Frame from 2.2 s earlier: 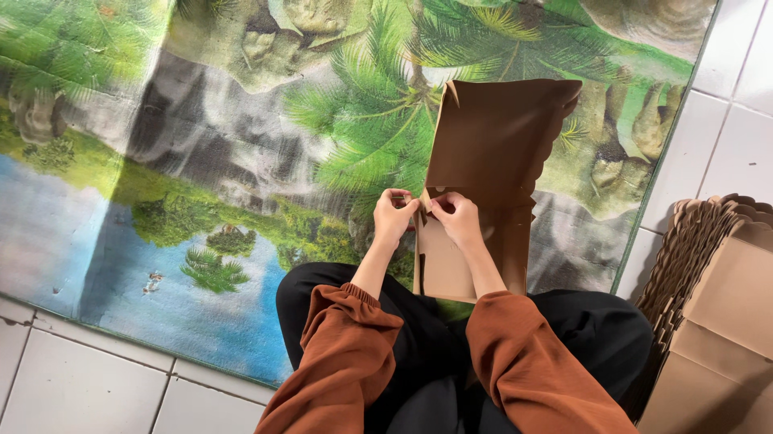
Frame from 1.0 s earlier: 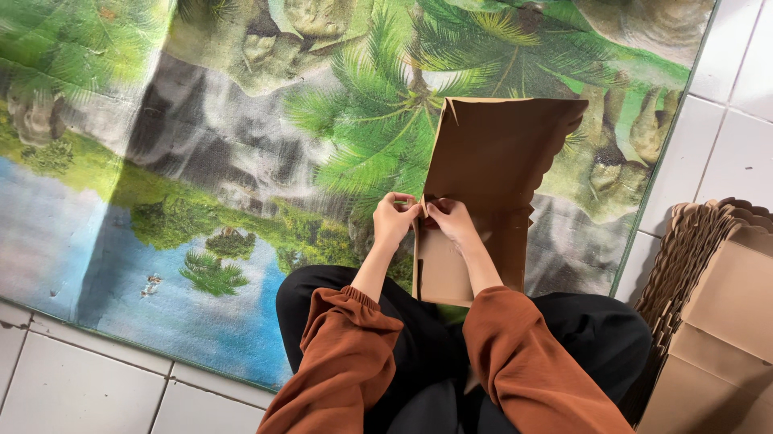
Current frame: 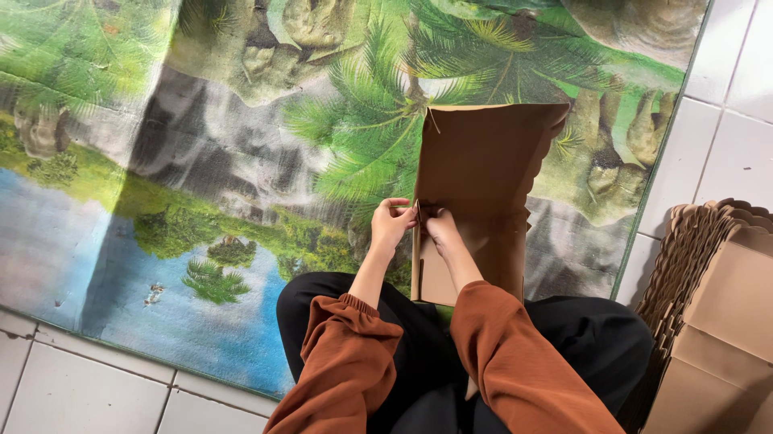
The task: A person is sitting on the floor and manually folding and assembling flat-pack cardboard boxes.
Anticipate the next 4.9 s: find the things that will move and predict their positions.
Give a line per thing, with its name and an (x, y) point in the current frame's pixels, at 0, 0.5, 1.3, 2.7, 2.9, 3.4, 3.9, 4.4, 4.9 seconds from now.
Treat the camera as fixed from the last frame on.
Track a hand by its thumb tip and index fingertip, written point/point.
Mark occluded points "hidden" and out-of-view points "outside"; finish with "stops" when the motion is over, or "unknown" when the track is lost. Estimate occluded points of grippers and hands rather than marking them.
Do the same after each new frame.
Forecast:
brown cardboard box with scalloped lid: (478, 201) (478, 204) (467, 201) (496, 182) (504, 188) (481, 178) (470, 189) (465, 186) (466, 180)
left hand: (415, 208)/(406, 204) (416, 213)/(413, 212) (414, 216)/(408, 210) (489, 308)/(512, 297) (493, 313)/(511, 306) (512, 304)/(507, 280) (513, 216)/(502, 211) (503, 218)/(497, 213) (503, 220)/(501, 217)
right hand: (414, 220)/(413, 211) (438, 219)/(443, 209) (534, 234)/(530, 220) (528, 217)/(526, 220) (524, 219)/(523, 225) (506, 225)/(513, 228) (508, 234)/(511, 227) (515, 220)/(522, 218) (516, 219)/(522, 217)

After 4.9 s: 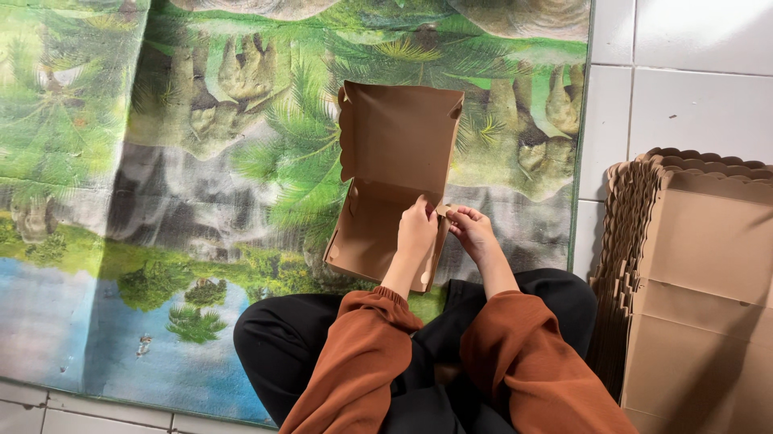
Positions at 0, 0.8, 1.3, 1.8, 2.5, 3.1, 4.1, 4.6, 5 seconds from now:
brown cardboard box with scalloped lid: (393, 186) (387, 195) (387, 219) (388, 219) (403, 217) (403, 202) (398, 236) (402, 230) (405, 243)
left hand: (433, 215)/(430, 212) (444, 219)/(438, 218) (437, 206)/(432, 206) (427, 210)/(430, 209) (336, 252)/(337, 245) (331, 243)/(333, 239) (347, 277)/(340, 264) (351, 277)/(348, 266) (350, 281)/(354, 277)
right hand: (447, 211)/(455, 208) (444, 210)/(451, 208) (444, 210)/(448, 215) (437, 211)/(442, 212) (444, 207)/(447, 210) (458, 171)/(457, 170) (471, 292)/(468, 276) (459, 299)/(450, 288) (432, 316)/(424, 308)

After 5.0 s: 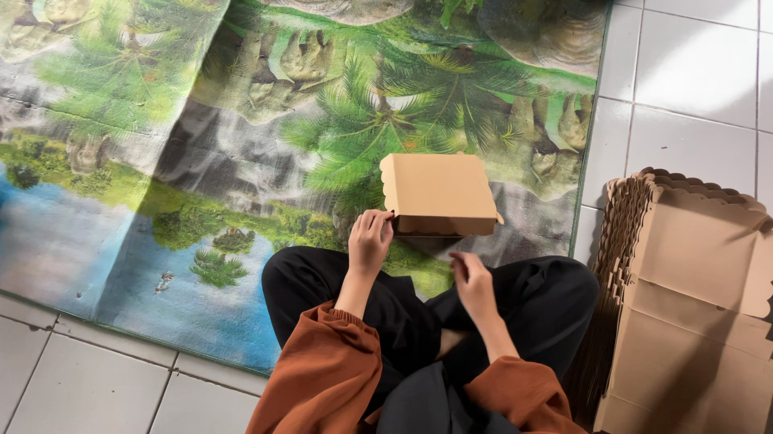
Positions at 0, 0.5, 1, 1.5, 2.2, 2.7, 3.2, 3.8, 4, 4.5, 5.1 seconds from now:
brown cardboard box with scalloped lid: (440, 194) (449, 205) (452, 203) (453, 203) (456, 204) (454, 206) (455, 202) (456, 202) (454, 201) (435, 196) (412, 198)
left hand: (386, 224)/(391, 218) (409, 234)/(409, 232) (415, 246)/(413, 241) (417, 244)/(415, 245) (428, 248)/(423, 249) (427, 251)/(426, 256) (424, 248)/(432, 247) (444, 240)/(444, 242) (442, 239)/(444, 242) (391, 222)/(388, 221) (348, 200)/(355, 194)
right hand: (454, 262)/(447, 255) (422, 243)/(425, 244) (428, 248)/(429, 248) (426, 247)/(429, 249) (435, 249)/(437, 248) (434, 251)/(436, 257) (442, 248)/(441, 251) (447, 250)/(448, 254) (446, 249)/(451, 245) (466, 244)/(460, 242) (462, 221)/(455, 219)

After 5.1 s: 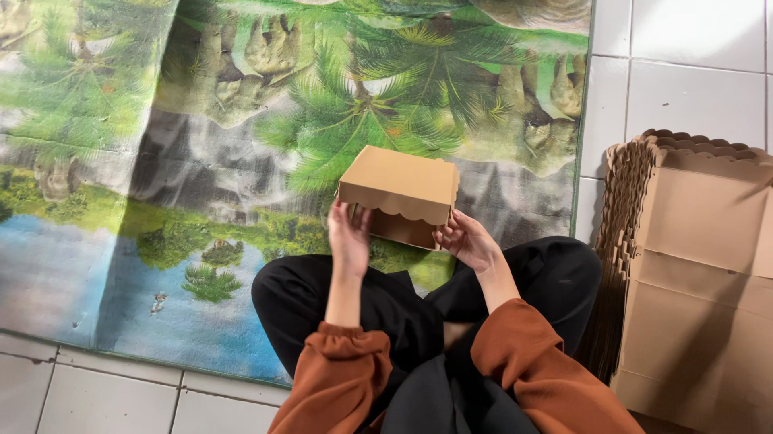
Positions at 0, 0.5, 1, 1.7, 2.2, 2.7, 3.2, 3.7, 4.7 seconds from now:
left hand: (331, 206)/(339, 197) (417, 233)/(413, 239) (417, 239)/(413, 245) (421, 242)/(416, 245) (430, 247)/(426, 248) (427, 247)/(426, 252) (430, 247)/(427, 253) (433, 245)/(432, 249) (433, 246)/(428, 254)
right hand: (455, 214)/(447, 212) (436, 226)/(434, 229) (426, 233)/(426, 229) (452, 225)/(449, 218) (448, 245)/(452, 229) (439, 240)/(445, 241) (438, 242)/(439, 240) (439, 241)/(440, 241) (436, 233)/(431, 224)

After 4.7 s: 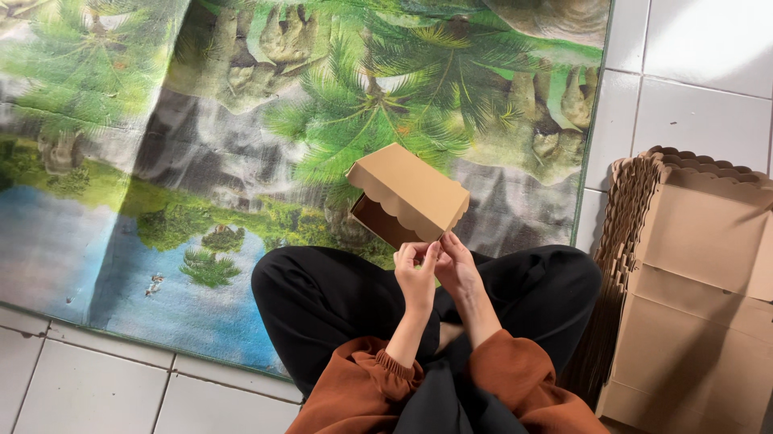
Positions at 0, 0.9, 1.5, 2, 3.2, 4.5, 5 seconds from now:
brown cardboard box with scalloped lid: (406, 197) (419, 196) (420, 197) (417, 186) (419, 179) stops
left hand: (438, 244)/(432, 251) (368, 200)/(360, 206) (376, 214)/(360, 210) (380, 211)/(363, 207) (396, 164)/(373, 143) (394, 162)/(374, 144) (382, 223)/(378, 207)
right hand: (441, 232)/(436, 222) (451, 257)/(451, 217) (444, 258)/(448, 216) (450, 235)/(449, 202) (442, 160)/(462, 135) (455, 222)/(443, 185) (464, 224)/(452, 188)

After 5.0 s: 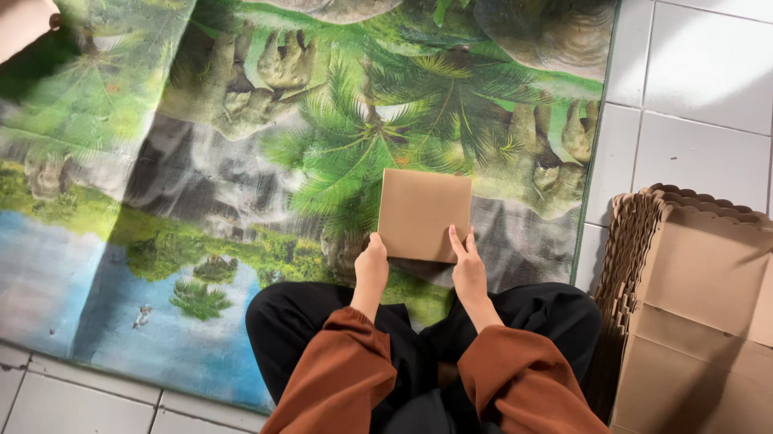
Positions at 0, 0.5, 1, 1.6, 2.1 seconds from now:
left hand: (380, 258)/(376, 241) (379, 255)/(375, 240) (372, 252)/(376, 238) (388, 241)/(387, 245) (392, 244)/(383, 244)
right hand: (464, 264)/(452, 228) (467, 256)/(473, 219) (465, 243)/(461, 234) (478, 238)/(470, 238) (490, 245)/(478, 237)

